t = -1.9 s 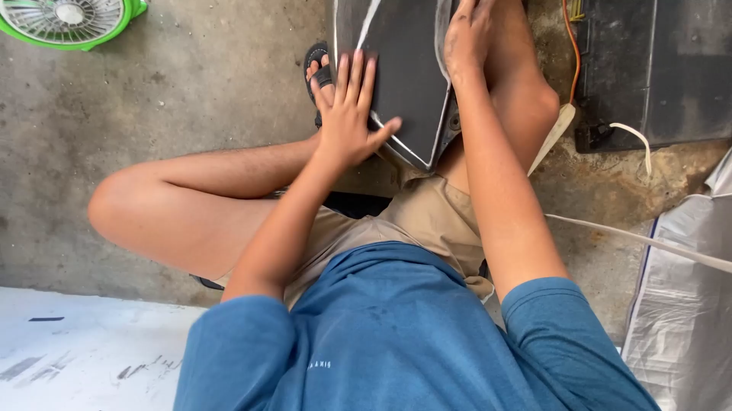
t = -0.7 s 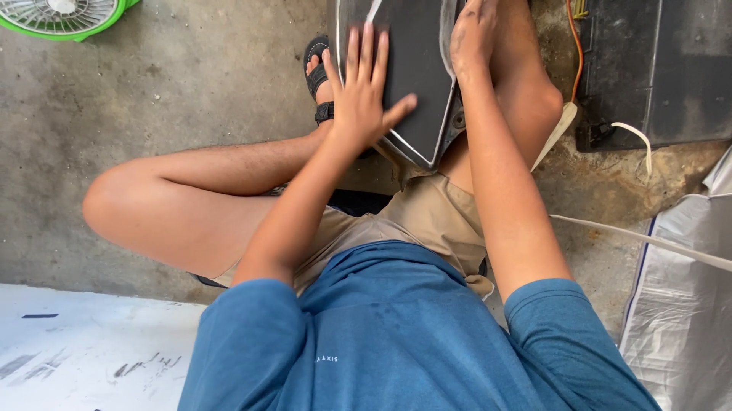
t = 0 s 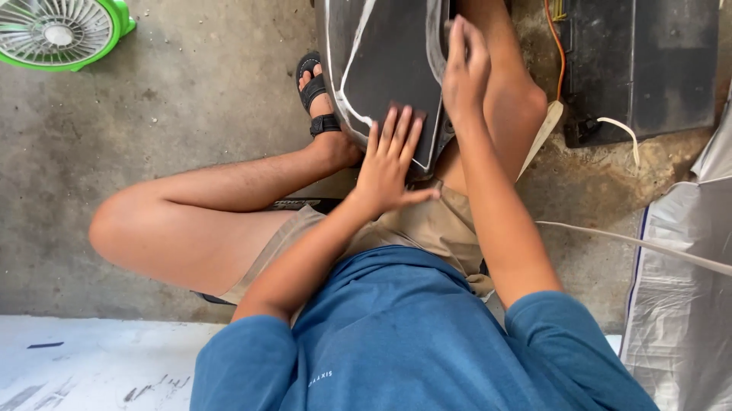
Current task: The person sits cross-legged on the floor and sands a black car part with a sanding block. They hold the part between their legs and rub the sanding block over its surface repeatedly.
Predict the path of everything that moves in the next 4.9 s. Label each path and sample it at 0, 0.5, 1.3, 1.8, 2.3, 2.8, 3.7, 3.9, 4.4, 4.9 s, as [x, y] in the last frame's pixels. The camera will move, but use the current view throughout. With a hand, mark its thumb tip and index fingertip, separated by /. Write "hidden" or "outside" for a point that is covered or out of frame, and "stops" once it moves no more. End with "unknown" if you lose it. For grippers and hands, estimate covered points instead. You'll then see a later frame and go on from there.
black sanded vehicle part: [384, 57] [384, 57] [361, 28] [370, 40] [377, 39] [372, 35] [374, 41] [383, 42] [375, 22] [379, 14]
brown sanding block: [403, 126] [401, 138] [402, 114] [404, 99] [411, 120] [412, 121] [413, 122] [426, 47] [421, 93] [420, 125]
left hand: [438, 187]/[415, 116] [366, 150]/[393, 134] [322, 86]/[332, 79] [327, 83]/[341, 80] [327, 79]/[341, 75] [328, 81]/[337, 78] [335, 78]/[339, 76] [346, 85]/[347, 81] [350, 84]/[341, 82] [352, 84]/[341, 84]
right hand: [457, 33]/[445, 30] [384, 160]/[396, 130] unknown

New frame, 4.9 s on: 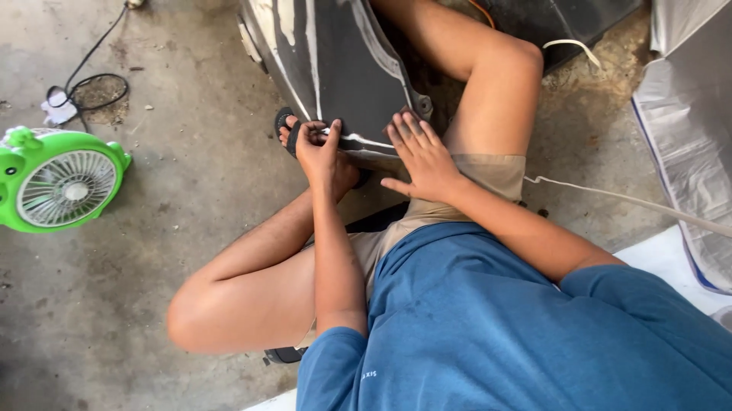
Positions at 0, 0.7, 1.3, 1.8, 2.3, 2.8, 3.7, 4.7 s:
black sanded vehicle part: [332, 57] [328, 56] [327, 60] [327, 59] [325, 41] [340, 51] [346, 41] [346, 41]
brown sanding block: [408, 130] [394, 133] [394, 114] [394, 122] [386, 88] [392, 92] [376, 108] [370, 100]
black plastic case: [560, 17] [560, 17] [560, 17] [560, 17] [560, 17] [560, 17] [556, 27] [552, 44]
left hand: [334, 124]/[325, 128] [337, 125]/[325, 128] [334, 129]/[324, 131] [329, 128]/[318, 130] [333, 124]/[324, 124] [413, 114]/[399, 77] [413, 134]/[378, 98] [408, 126]/[373, 90]
right hand: [379, 178]/[389, 122] [368, 186]/[375, 129] [369, 163]/[379, 108] [363, 173]/[374, 115] [354, 138]/[370, 80] [410, 106]/[407, 80] [551, 60]/[579, 37] [550, 68]/[572, 51]

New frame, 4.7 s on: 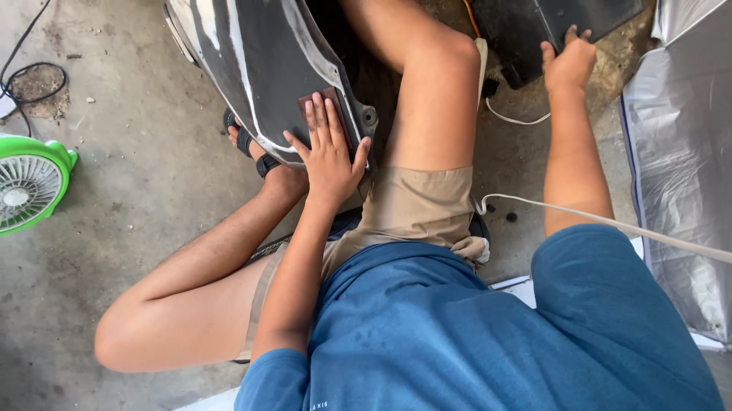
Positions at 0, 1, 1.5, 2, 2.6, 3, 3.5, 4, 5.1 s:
brown sanding block: [324, 114] [329, 129] [467, 98] [513, 86] [502, 83] [503, 87] [514, 95] [523, 106] [305, 145]
black plastic case: [549, 23] [581, 132] [552, 110] [505, 73] stops
cream power strip with chargers: [480, 78] [480, 78] [480, 78] [480, 78] [514, 117] [562, 142] [608, 167] [593, 142] [525, 130]
left hand: [368, 140]/[326, 104] [351, 156]/[332, 120] [446, 114]/[458, 76] [508, 73]/[519, 45] [478, 83]/[487, 50] [481, 88]/[487, 55] [493, 94]/[499, 63] [504, 101]/[513, 73] [336, 168]/[306, 140]
right hand: [549, 49]/[575, 29] [624, 116]/[684, 127] unknown

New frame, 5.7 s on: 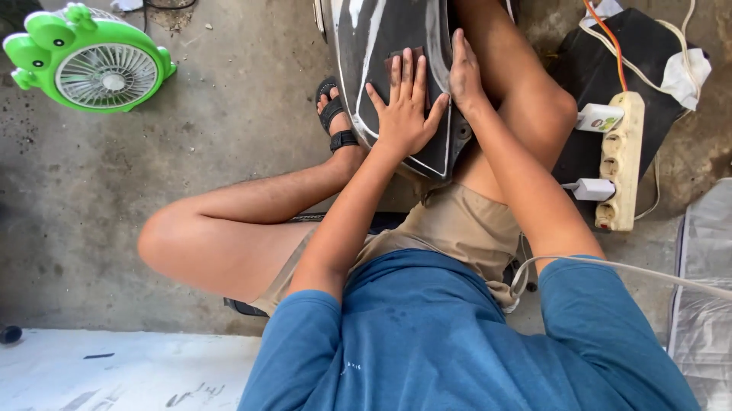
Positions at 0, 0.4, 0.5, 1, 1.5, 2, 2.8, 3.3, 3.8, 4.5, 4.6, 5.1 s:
black sanded vehicle part: [391, 63] [383, 38] [380, 40] [388, 33] [390, 35] [396, 25] [405, 68] [409, 75] [410, 66] [407, 71] [408, 73] [418, 69]
brown sanding block: [405, 73] [406, 103] [401, 65] [419, 101] [421, 118] [415, 118] [425, 63] [451, 108] [443, 121] [444, 85] [437, 66] [456, 69]
left hand: [443, 100]/[416, 58] [440, 128]/[418, 82] [441, 91]/[416, 47] [452, 128]/[433, 80] [456, 152]/[436, 102] [456, 146]/[431, 97] [469, 92]/[445, 45] [487, 142]/[465, 90] [478, 162]/[458, 112] [482, 121]/[457, 74] [486, 105]/[452, 57] [504, 114]/[471, 62]
right hand: [460, 33]/[454, 29] [444, 65]/[446, 43] [447, 69]/[448, 48] [444, 48]/[447, 36] [451, 52]/[452, 36] [461, 51]/[462, 27] [474, 69]/[470, 46] [478, 59]/[470, 49] [476, 63]/[471, 45] [472, 82]/[469, 47] [477, 82]/[473, 45] [485, 53]/[477, 41]

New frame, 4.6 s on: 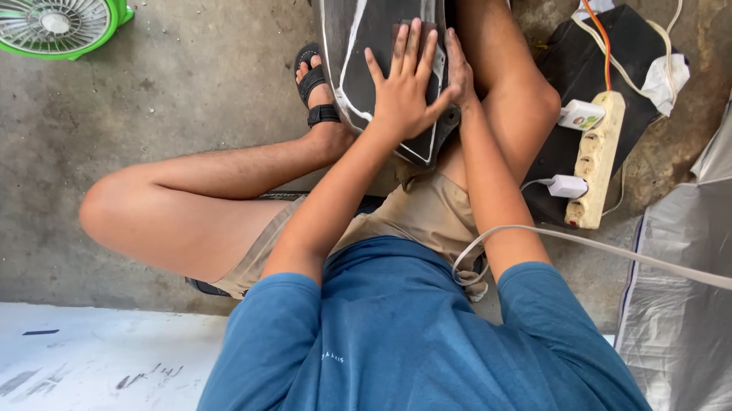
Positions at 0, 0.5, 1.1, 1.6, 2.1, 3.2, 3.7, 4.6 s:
black sanded vehicle part: [382, 48] [392, 45] [391, 42] [393, 34] [395, 38] [386, 46] [395, 36] [391, 15]
brown sanding block: [413, 46] [432, 51] [432, 53] [409, 38] [423, 28] [402, 29] [415, 88] [460, 75]
left hand: [457, 94]/[429, 38] [474, 105]/[447, 46] [476, 107]/[450, 46] [456, 99]/[426, 35] [472, 90]/[437, 29] [457, 78]/[417, 20] [406, 88]/[402, 53] [356, 67]/[334, 59]
right hand: [450, 69]/[451, 29] [461, 39]/[455, 25] [464, 33]/[455, 12] [471, 25]/outside [474, 32]/[462, 6] [457, 58]/[451, 26] [421, 93]/[427, 54] [384, 118]/[437, 52]

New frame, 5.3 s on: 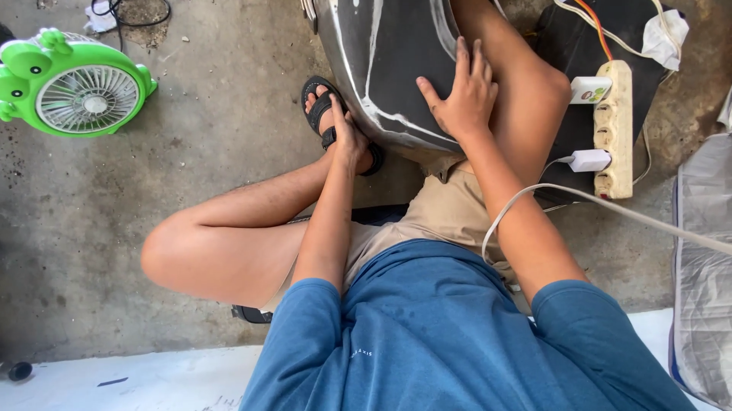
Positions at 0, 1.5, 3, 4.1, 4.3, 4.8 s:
black sanded vehicle part: [389, 48] [394, 48] [383, 27] [392, 29] [388, 17] [387, 21]
brown sanding block: [475, 69] [442, 52] [440, 98] [451, 102] [448, 49] [465, 47]
left hand: [332, 95]/[371, 97] [390, 44]/[383, 10] [385, 16]/outside [391, 23]/outside [392, 27]/outside [392, 20]/outside
right hand: [423, 79]/[463, 39] [392, 91]/[428, 43] [397, 141]/[425, 85] [402, 143]/[437, 87] [398, 92]/[436, 37] [416, 97]/[449, 38]

